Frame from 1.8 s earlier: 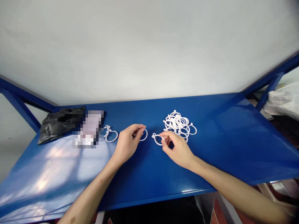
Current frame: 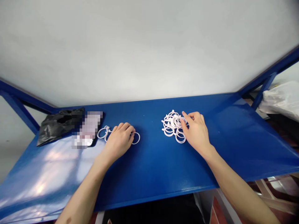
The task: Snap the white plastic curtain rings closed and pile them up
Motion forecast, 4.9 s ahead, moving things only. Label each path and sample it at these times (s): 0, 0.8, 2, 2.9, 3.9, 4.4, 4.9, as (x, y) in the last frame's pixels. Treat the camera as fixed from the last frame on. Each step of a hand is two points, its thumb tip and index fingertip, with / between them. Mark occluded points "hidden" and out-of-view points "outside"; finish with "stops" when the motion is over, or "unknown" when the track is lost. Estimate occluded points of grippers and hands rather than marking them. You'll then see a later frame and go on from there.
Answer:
white plastic curtain ring: (135, 138) (157, 142) (182, 122) hidden hidden hidden hidden
white plastic curtain ring: (103, 133) (103, 133) (104, 130) (132, 127) (155, 145) (180, 125) hidden
white plastic curtain ring: (109, 136) (109, 136) (109, 136) (109, 136) (109, 136) (119, 134) (126, 132)
left hand: (133, 133)/(134, 133) (154, 140)/(154, 139) (108, 129)/(106, 124) (131, 131)/(133, 124) (153, 142)/(155, 144) (116, 127)/(119, 120) (123, 128)/(126, 126)
right hand: (182, 119)/(182, 112) (160, 142)/(157, 137) (180, 120)/(179, 116) (163, 139)/(160, 134) (160, 146)/(157, 149) (177, 123)/(175, 121) (170, 131)/(167, 128)

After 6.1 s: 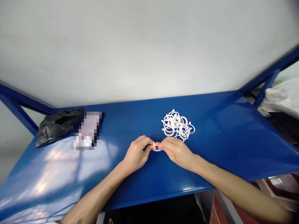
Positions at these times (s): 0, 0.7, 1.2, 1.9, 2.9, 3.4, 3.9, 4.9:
white plastic curtain ring: (157, 147) (180, 118) hidden hidden hidden hidden hidden hidden
white plastic curtain ring: hidden hidden hidden hidden hidden (158, 139) (147, 132) (127, 123)
left hand: (153, 143)/(154, 146) (138, 127)/(137, 120) (138, 128)/(137, 121) (138, 127)/(138, 121) (136, 127)/(137, 122) (154, 146)/(159, 145) (143, 138)/(150, 137) (155, 146)/(160, 143)
right hand: (161, 147)/(154, 147) (181, 119)/(176, 112) (163, 132)/(166, 115) (169, 125)/(171, 112) (164, 133)/(161, 132) (161, 142)/(158, 143) (159, 141)/(156, 134) (161, 141)/(159, 140)

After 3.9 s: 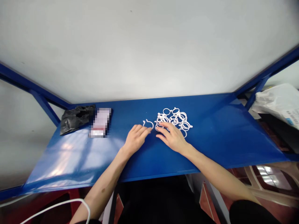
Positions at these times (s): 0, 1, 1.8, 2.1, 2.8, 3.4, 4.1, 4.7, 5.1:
white plastic curtain ring: (149, 126) (133, 118) stops
white plastic curtain ring: hidden hidden (154, 131) (130, 118) stops
white plastic curtain ring: hidden hidden (146, 126) (146, 126) (152, 131) (155, 135) (126, 122) (123, 124) (123, 124)
left hand: (146, 131)/(151, 131) (155, 137)/(159, 135) (150, 135)/(154, 135) (134, 123)/(137, 120) (151, 135)/(151, 137) (152, 137)/(154, 141) (137, 124)/(139, 122) (154, 137)/(156, 138) (158, 139)/(156, 141)
right hand: (159, 133)/(156, 128) (160, 134)/(158, 133) (158, 136)/(156, 133) (161, 131)/(159, 128) (157, 137)/(152, 130) (158, 137)/(154, 136) (167, 124)/(166, 124) (159, 135)/(157, 133) (159, 134)/(159, 137)

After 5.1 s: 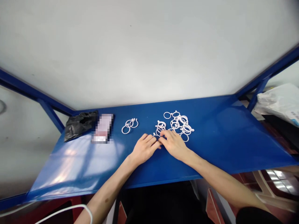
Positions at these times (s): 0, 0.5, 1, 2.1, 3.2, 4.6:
white plastic curtain ring: (159, 141) (128, 125) (128, 125) (128, 125) (128, 125) hidden
white plastic curtain ring: hidden (160, 131) (155, 132) (131, 124) (131, 124) hidden
white plastic curtain ring: hidden hidden hidden (155, 133) (157, 140) (137, 125)
white plastic curtain ring: hidden hidden hidden (160, 129) (160, 129) (159, 135)
left hand: (160, 144)/(157, 146) (138, 128)/(137, 128) (152, 137)/(155, 133) (133, 128)/(136, 127) (156, 139)/(154, 144) (154, 139)/(157, 140)
right hand: (161, 139)/(161, 142) (165, 131)/(164, 126) (163, 132)/(162, 131) (158, 138)/(157, 134) (158, 139)/(159, 143) (168, 135)/(169, 136)

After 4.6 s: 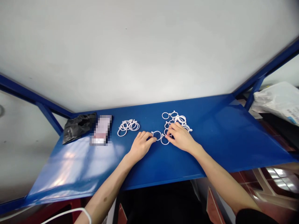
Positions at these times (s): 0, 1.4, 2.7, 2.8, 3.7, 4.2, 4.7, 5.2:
white plastic curtain ring: (157, 136) (156, 139) (140, 126) stops
white plastic curtain ring: (165, 139) (163, 133) (155, 140) (156, 140) (155, 139) (155, 140) (157, 141) (154, 135)
white plastic curtain ring: hidden (163, 127) (153, 133) stops
left hand: (153, 139)/(156, 140) (154, 143)/(154, 148) (154, 143)/(154, 145) (154, 143)/(154, 144) (154, 141)/(155, 140) (155, 142)/(155, 143) (156, 142)/(154, 146) (154, 139)/(152, 142)
right hand: (166, 136)/(168, 136) (160, 143)/(159, 147) (160, 139)/(156, 136) (160, 138)/(155, 135) (158, 142)/(158, 142) (157, 144)/(157, 142) (159, 142)/(157, 144) (158, 141)/(154, 139)

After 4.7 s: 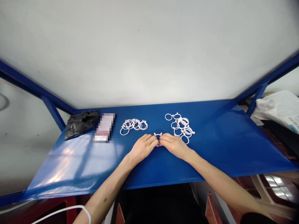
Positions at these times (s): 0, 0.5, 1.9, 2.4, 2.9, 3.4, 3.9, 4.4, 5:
white plastic curtain ring: (159, 142) (157, 136) hidden hidden hidden hidden hidden hidden hidden
white plastic curtain ring: (158, 136) (158, 136) (152, 131) (154, 136) (144, 128) hidden hidden hidden hidden
white plastic curtain ring: hidden hidden hidden (175, 126) (175, 126) (175, 126) (173, 125) (159, 136) (144, 139)
left hand: (158, 143)/(156, 146) (156, 140)/(155, 143) (154, 139)/(156, 137) (156, 139)/(155, 143) (147, 133)/(149, 132) (150, 134)/(150, 134) (152, 136)/(153, 135) (158, 140)/(155, 144) (145, 131)/(144, 130)
right hand: (162, 143)/(159, 145) (161, 141)/(157, 140) (158, 136)/(158, 137) (161, 139)/(159, 143) (174, 127)/(174, 124) (179, 122)/(179, 123) (174, 128)/(175, 129) (161, 141)/(162, 144) (186, 136)/(184, 134)

